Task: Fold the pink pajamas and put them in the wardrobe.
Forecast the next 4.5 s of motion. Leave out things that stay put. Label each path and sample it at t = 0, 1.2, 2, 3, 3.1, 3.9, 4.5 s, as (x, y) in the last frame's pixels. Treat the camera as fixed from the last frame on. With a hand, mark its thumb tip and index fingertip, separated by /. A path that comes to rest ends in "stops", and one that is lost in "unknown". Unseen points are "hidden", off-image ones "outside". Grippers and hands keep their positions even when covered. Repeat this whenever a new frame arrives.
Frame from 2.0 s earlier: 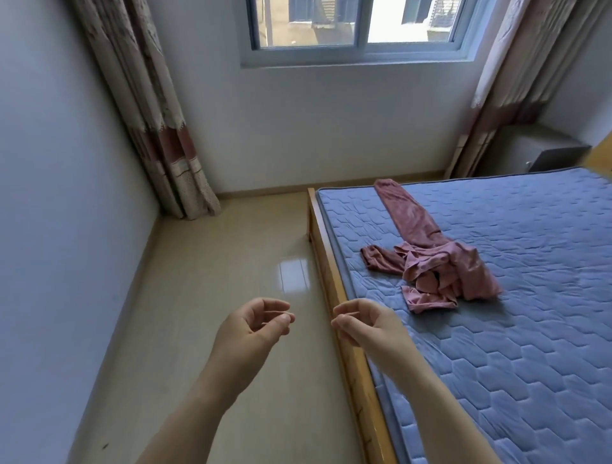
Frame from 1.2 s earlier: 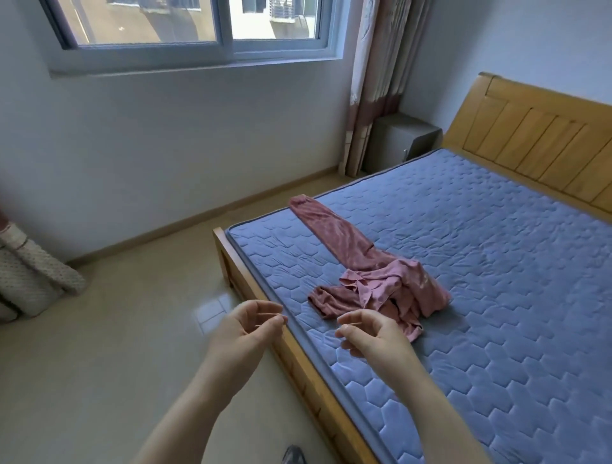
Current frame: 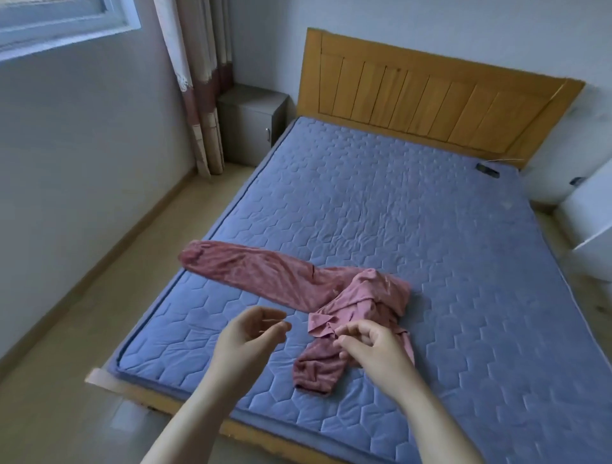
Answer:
pink button-up pajama shirt: (363, 304) (363, 304) (365, 313) (379, 245) (380, 232) (357, 209) (340, 197)
left hand: (283, 326)/(285, 320) (327, 284)/(330, 282) (313, 296)/(316, 295) (341, 224)/(341, 223) (347, 212)/(346, 209) (365, 152)/(362, 159) (376, 79)/(377, 98)
right hand: (339, 341)/(335, 337) (367, 318)/(364, 318) (349, 338)/(350, 338) (413, 166)/(407, 173) (421, 138)/(413, 143) (432, 65)/(424, 58) (376, 184)/(373, 175)

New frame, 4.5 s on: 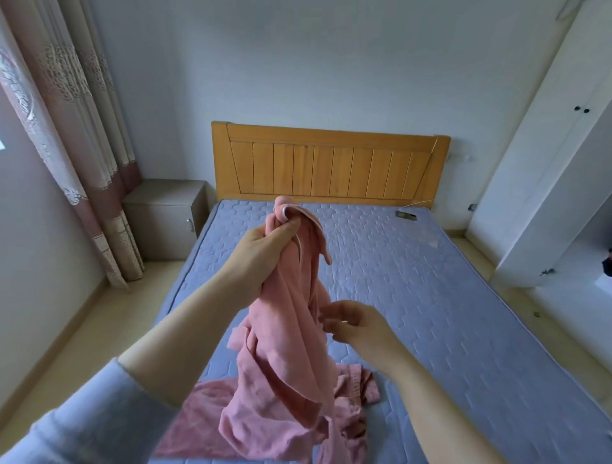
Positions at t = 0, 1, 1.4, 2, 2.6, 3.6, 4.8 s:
pink button-up pajama shirt: (287, 340) (299, 347) (329, 334) (306, 312) (268, 322) (312, 314) (280, 306)
left hand: (296, 219)/(302, 235) (242, 256)/(225, 264) (314, 315)/(292, 306) (262, 263)/(264, 277) (255, 219)/(272, 218) (267, 216)/(273, 211) (279, 216)/(245, 214)
right hand: (327, 326)/(320, 315) (324, 264)/(322, 280) (343, 212)/(338, 216) (359, 228)/(358, 223) (336, 283)/(332, 262) (310, 158)/(296, 162) (360, 166)/(349, 182)

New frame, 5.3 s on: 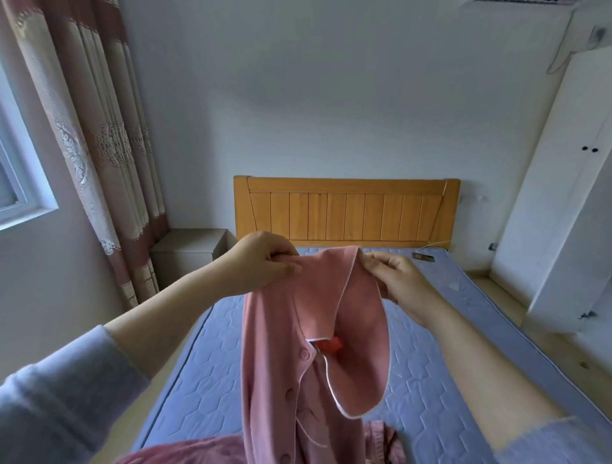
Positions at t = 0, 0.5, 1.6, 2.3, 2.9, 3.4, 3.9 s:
pink button-up pajama shirt: (306, 359) (280, 330) (275, 358) (315, 364) (343, 457) outside outside
left hand: (297, 268)/(293, 269) (290, 217)/(298, 210) (242, 228)/(247, 230) (240, 240)/(254, 242) (269, 325)/(233, 341) outside outside
right hand: (358, 251)/(346, 268) (307, 316)/(306, 287) (351, 316)/(347, 319) (369, 302)/(368, 292) (448, 325)/(450, 341) outside outside

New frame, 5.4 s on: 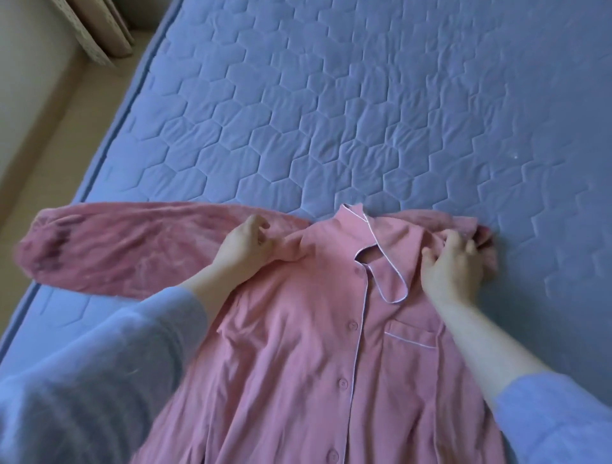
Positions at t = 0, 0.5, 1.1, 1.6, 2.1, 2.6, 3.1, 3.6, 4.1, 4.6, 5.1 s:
pink button-up pajama shirt: (335, 349) (299, 358) (285, 352) (266, 328) (300, 334) (317, 374) (318, 403) (311, 430) (324, 408) (324, 401) (324, 401)
left hand: (272, 241)/(267, 229) (218, 319)/(209, 308) (173, 319)/(166, 335) (156, 228)/(155, 223) (180, 342)/(175, 343) outside outside outside outside outside outside
right hand: (430, 252)/(442, 240) (294, 275)/(287, 260) (248, 263)/(240, 256) (238, 227)/(243, 231) (235, 303)/(232, 290) outside/(228, 460) outside outside outside outside outside

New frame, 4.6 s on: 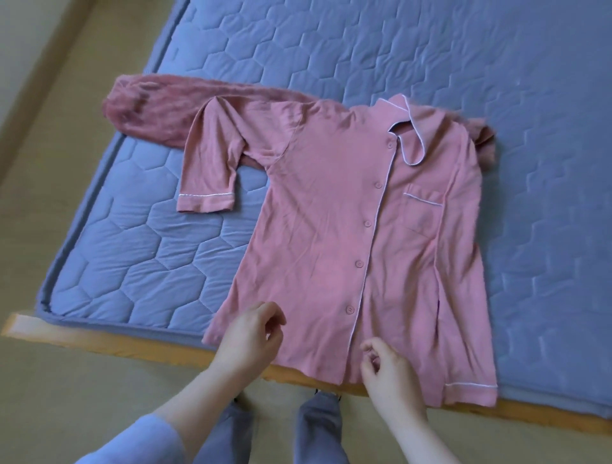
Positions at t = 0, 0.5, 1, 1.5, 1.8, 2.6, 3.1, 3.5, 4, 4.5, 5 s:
pink button-up pajama shirt: (363, 239) (363, 239) (363, 239) (363, 239) (366, 182) (293, 195) (319, 122) (331, 142) (299, 93) (261, 142) (322, 146)
left hand: (272, 329)/(282, 323) (401, 284)/(413, 285) (316, 208)/(324, 206) (189, 163)/(173, 153) (194, 179)/(188, 174) (126, 84)/(111, 82) (109, 58)/(103, 71) (139, 106)/(141, 117) (89, 28)/(94, 31) (134, 63)/(138, 48) (226, 65)/(226, 60)
right hand: (368, 360)/(361, 352) (492, 322)/(484, 315) (397, 214)/(390, 211) (261, 131)/(256, 130) (232, 106)/(227, 100) (214, 82)/(211, 86) (209, 102)/(221, 78) (210, 117)/(213, 100) (184, 63)/(186, 74) (148, 41)/(141, 36) (241, 24)/(245, 30)

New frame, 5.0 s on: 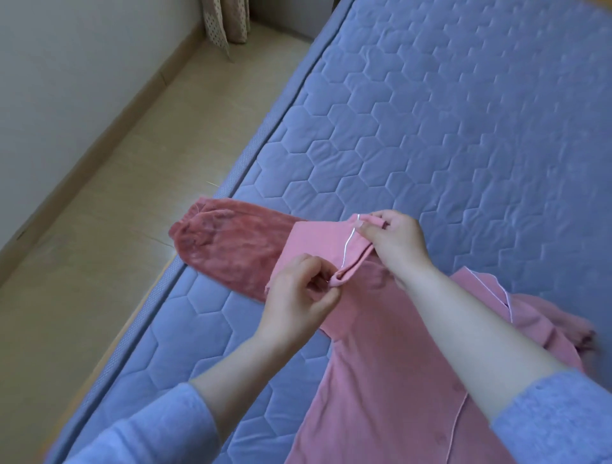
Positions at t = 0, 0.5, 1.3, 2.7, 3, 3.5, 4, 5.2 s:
pink button-up pajama shirt: (421, 383) (454, 444) outside (415, 409) (417, 413) (418, 412) (418, 412) (430, 400)
left hand: (333, 284)/(335, 281) (501, 378)/(506, 374) (539, 444)/(542, 430) (329, 337)/(326, 337) (325, 340)/(332, 336) (384, 335)/(388, 334) (500, 376)/(509, 373) (537, 316)/(556, 289)
right hand: (353, 221)/(355, 224) (517, 309)/(523, 309) (556, 387)/(560, 383) (384, 245)/(380, 253) (383, 255)/(387, 254) (475, 360)/(474, 348) (546, 416)/(563, 409) (595, 410)/(583, 407)

